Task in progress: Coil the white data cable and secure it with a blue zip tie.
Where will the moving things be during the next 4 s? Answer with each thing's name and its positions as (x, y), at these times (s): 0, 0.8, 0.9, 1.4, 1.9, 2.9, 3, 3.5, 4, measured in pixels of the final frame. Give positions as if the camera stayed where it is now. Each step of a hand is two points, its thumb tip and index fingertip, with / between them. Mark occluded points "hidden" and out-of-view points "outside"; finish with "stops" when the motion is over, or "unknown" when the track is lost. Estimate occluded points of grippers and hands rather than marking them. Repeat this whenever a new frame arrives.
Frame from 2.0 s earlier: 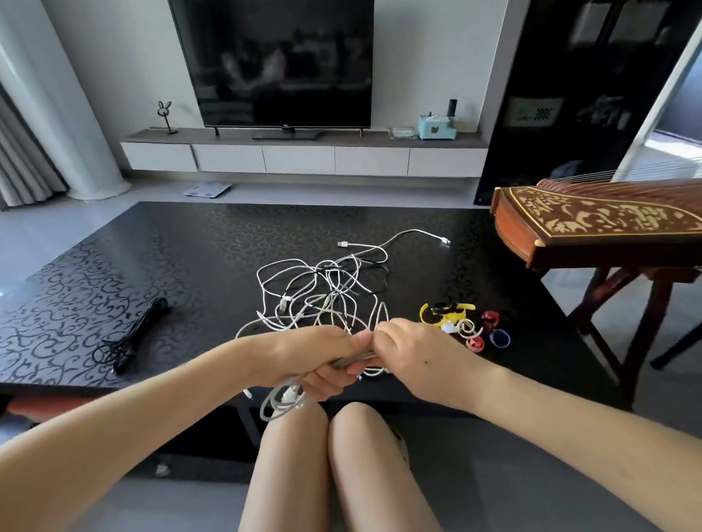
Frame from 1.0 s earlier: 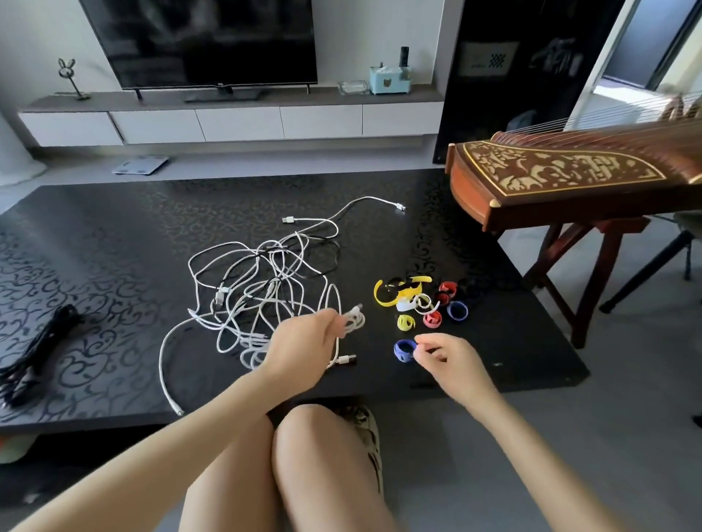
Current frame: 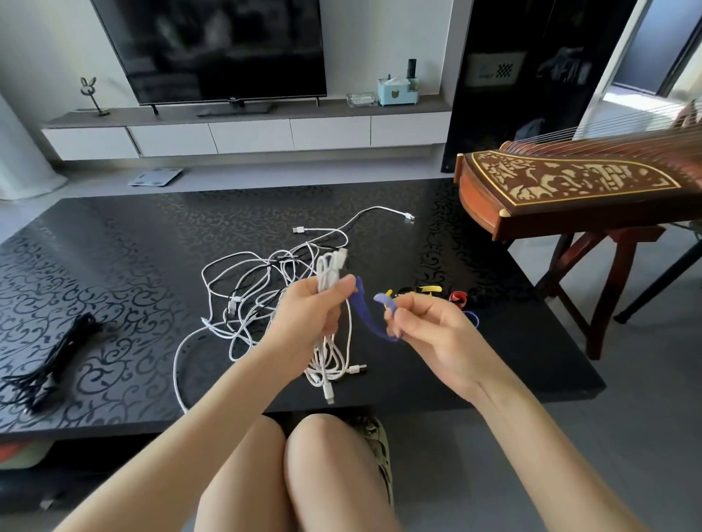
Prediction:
coiled white data cable: (327, 324) (308, 325) (318, 313) (326, 317) (319, 307) (328, 377) (326, 375) (320, 377) (334, 346)
blue cable tie: (369, 316) (354, 276) (328, 280) (332, 307) (323, 317) (324, 351) (321, 349) (317, 359) (320, 314)
left hand: (351, 281)/(341, 297) (310, 302)/(316, 322) (314, 296)/(319, 329) (316, 283)/(338, 320) (305, 269)/(308, 294) (325, 332)/(321, 369) (321, 332)/(314, 366) (320, 332)/(308, 368) (319, 352)/(310, 384)
right hand: (390, 310)/(385, 322) (359, 293)/(344, 273) (336, 295)/(326, 274) (327, 312)/(345, 315) (331, 351)/(332, 344) (333, 326)/(330, 333) (336, 320)/(325, 333) (323, 332)/(320, 345) (315, 238)/(320, 254)

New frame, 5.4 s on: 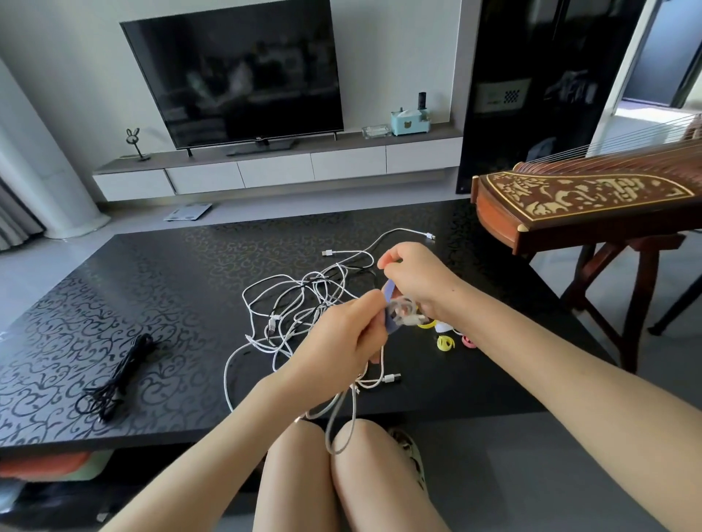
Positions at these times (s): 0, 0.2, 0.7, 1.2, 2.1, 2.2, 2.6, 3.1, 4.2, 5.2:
coiled white data cable: (356, 378) (356, 385) (335, 359) (322, 345) (308, 336) (313, 337) (320, 344) (358, 299) (328, 342) (373, 295)
blue cable tie: (389, 302) (386, 319) (364, 317) (347, 297) (336, 287) (337, 287) (343, 291) (377, 300) (354, 289) (366, 294)
left hand: (378, 315)/(373, 331) (377, 313)/(379, 334) (355, 312)/(346, 320) (333, 284)/(337, 302) (320, 275)/(330, 287) (319, 275)/(328, 289) (339, 297)/(339, 296) (344, 298)/(350, 307) (345, 297)/(351, 304) (366, 327)/(370, 307)
right hand: (394, 265)/(377, 271) (393, 299)/(376, 294) (396, 342)/(378, 326) (352, 304)/(362, 326) (357, 286)/(343, 269) (360, 284)/(353, 298) (358, 297)/(354, 313) (365, 298)/(362, 320) (368, 287)/(363, 302) (363, 291)/(357, 307)

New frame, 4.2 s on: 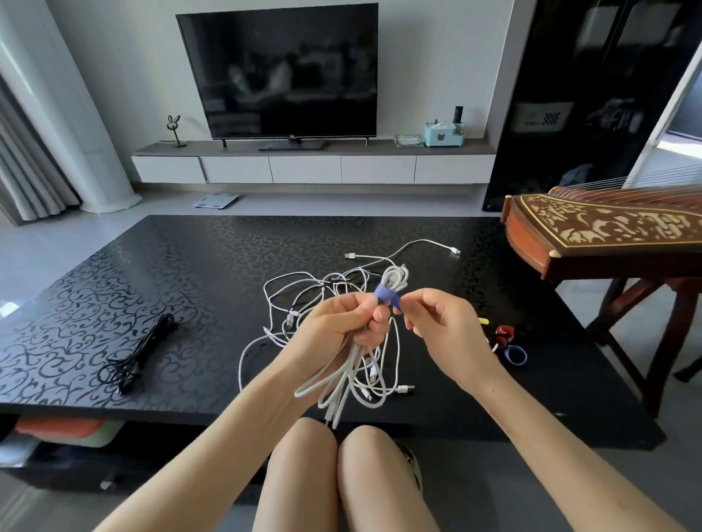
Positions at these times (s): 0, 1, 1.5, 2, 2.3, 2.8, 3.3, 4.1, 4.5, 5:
coiled white data cable: (356, 346) (403, 304) (381, 353) (399, 303) (422, 305) (419, 343) (406, 334) (423, 328) (383, 343) (356, 328)
blue cable tie: (386, 296) (398, 303) (405, 306) (395, 306) (405, 335) (420, 380) (410, 369) hidden hidden hidden
blue cable tie: (514, 354) (514, 354) (514, 354) (514, 354) (514, 354) (514, 354) (522, 354) (458, 343) (448, 350) (398, 350)
left hand: (378, 303)/(383, 310) (393, 335)/(399, 316) (405, 316)/(414, 341) (392, 311)/(377, 337) (374, 301)/(377, 314) (423, 304)/(428, 324) (410, 289)/(418, 321) (442, 342)/(427, 353) (384, 351)/(376, 356) (376, 345)/(367, 359)
right hand: (399, 295)/(393, 311) (393, 300)/(385, 314) (404, 304)/(389, 316) (394, 305)/(387, 316) (418, 313)/(421, 316) (434, 379)/(424, 367) (522, 360)/(527, 360) (459, 337)/(455, 349) (430, 348)/(434, 353) (412, 360)/(398, 357)

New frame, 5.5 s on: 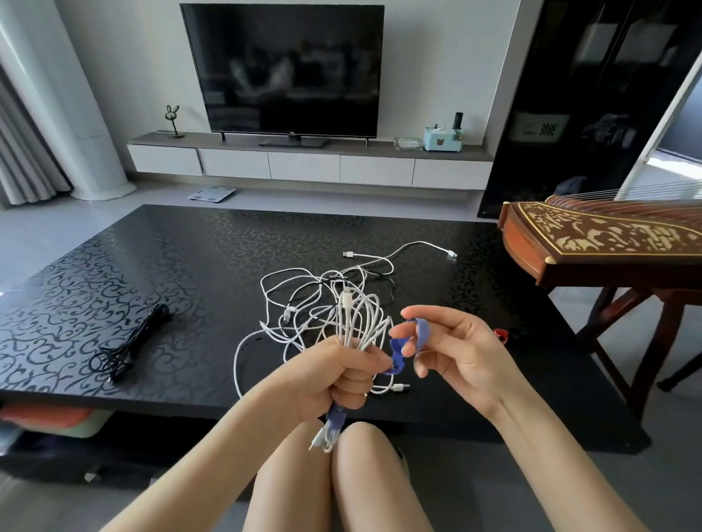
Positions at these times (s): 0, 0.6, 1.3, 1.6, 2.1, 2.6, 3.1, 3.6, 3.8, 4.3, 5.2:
coiled white data cable: (349, 351) (358, 356) (366, 358) (382, 348) (373, 329) (375, 348) (395, 354) (402, 358) (400, 358) (411, 359) (418, 338)
blue cable tie: (404, 344) (442, 316) (376, 318) (389, 320) (391, 347) (393, 335) (426, 325) (413, 331) (413, 333) (429, 342) (436, 333)
left hand: (386, 368)/(350, 358) (394, 361)/(382, 359) (368, 316)/(385, 379) (384, 319)/(382, 330) (360, 311)/(365, 331) (380, 312)/(383, 329) (401, 320)/(408, 325) (407, 324)/(416, 333) (404, 327)/(418, 331) (409, 348)/(401, 364) (431, 341)/(425, 338)
right hand: (415, 329)/(398, 316) (427, 303)/(428, 328) (376, 325)/(367, 337) (383, 332)/(383, 340) (394, 352)/(384, 340) (393, 343)/(396, 359) (421, 327)/(411, 307) (414, 327)/(414, 288) (412, 329)/(403, 312) (434, 309)/(433, 312) (427, 339)/(431, 342)

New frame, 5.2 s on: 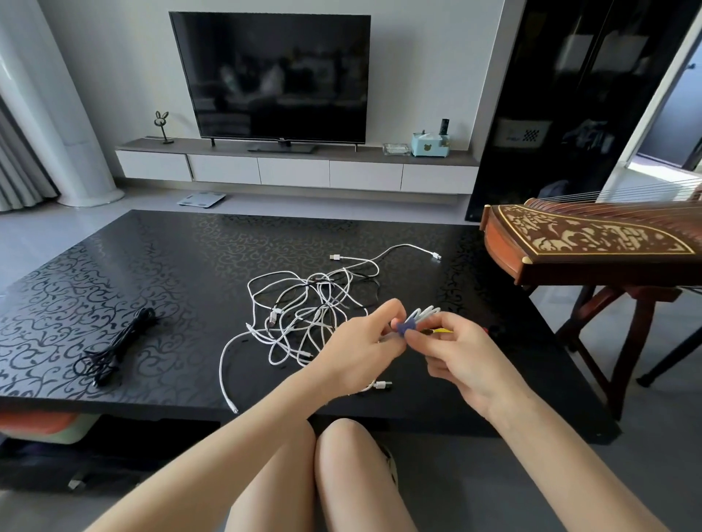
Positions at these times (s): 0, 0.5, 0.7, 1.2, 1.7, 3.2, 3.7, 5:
coiled white data cable: (393, 332) (417, 311) (426, 303) (432, 276) (417, 284) (366, 397) (419, 359) (388, 368)
blue cable tie: hidden hidden hidden hidden hidden (363, 411) hidden (349, 385)
blue cable tie: (406, 326) (411, 319) (417, 314) (428, 294) (430, 293) (414, 365) (431, 354) (412, 367)
left hand: (404, 335)/(398, 333) (400, 306)/(403, 326) (402, 297)/(408, 315) (417, 281)/(420, 295) (409, 279)/(404, 277) (412, 357)/(414, 360) (410, 299)/(384, 312) (397, 362)/(393, 372)
right hand: (401, 333)/(405, 337) (403, 319)/(415, 353) (416, 323)/(433, 349) (427, 306)/(421, 330) (435, 322)/(441, 337) (421, 365)/(414, 356) (427, 355)/(426, 353) (401, 359)/(422, 361)

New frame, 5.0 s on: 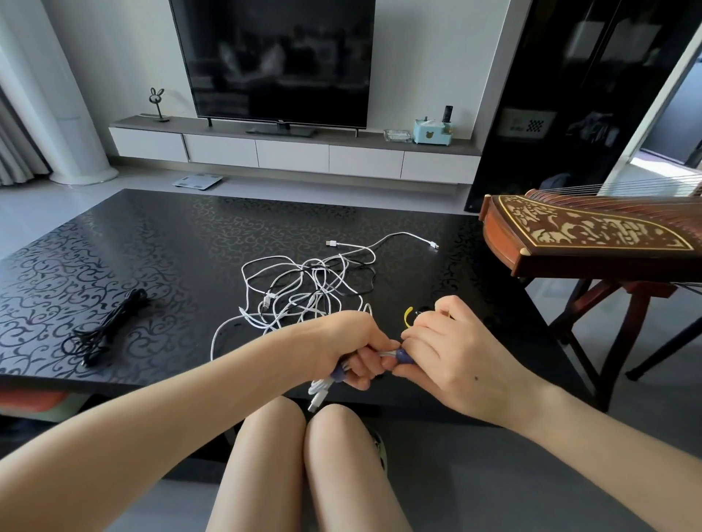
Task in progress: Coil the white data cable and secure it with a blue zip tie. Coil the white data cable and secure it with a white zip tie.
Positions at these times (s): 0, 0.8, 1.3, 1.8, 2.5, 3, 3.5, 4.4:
coiled white data cable: (378, 355) (344, 311) (146, 312) (115, 336) (112, 325) stops
blue cable tie: (339, 372) (339, 278) (152, 302) (142, 306) (137, 299) stops
blue cable tie: (403, 355) (344, 324) hidden hidden (109, 327) stops
loose white data cable: (224, 324) (224, 324) (224, 324) (224, 324) (267, 285) (329, 179) (310, 54) (315, 178)
left hand: (390, 350)/(385, 359) (352, 299)/(363, 314) (155, 307)/(150, 329) (161, 321)/(158, 321) (251, 266)/(253, 276) (282, 64)/(297, 73) (152, 100)/(161, 113) (251, 157)/(278, 170)
right hand: (393, 346)/(415, 349) (357, 316)/(334, 336) (306, 341)/(314, 357) (318, 340)/(327, 361) (333, 330)/(332, 319) (321, 224)/(316, 241) outside (309, 185)/(299, 200)

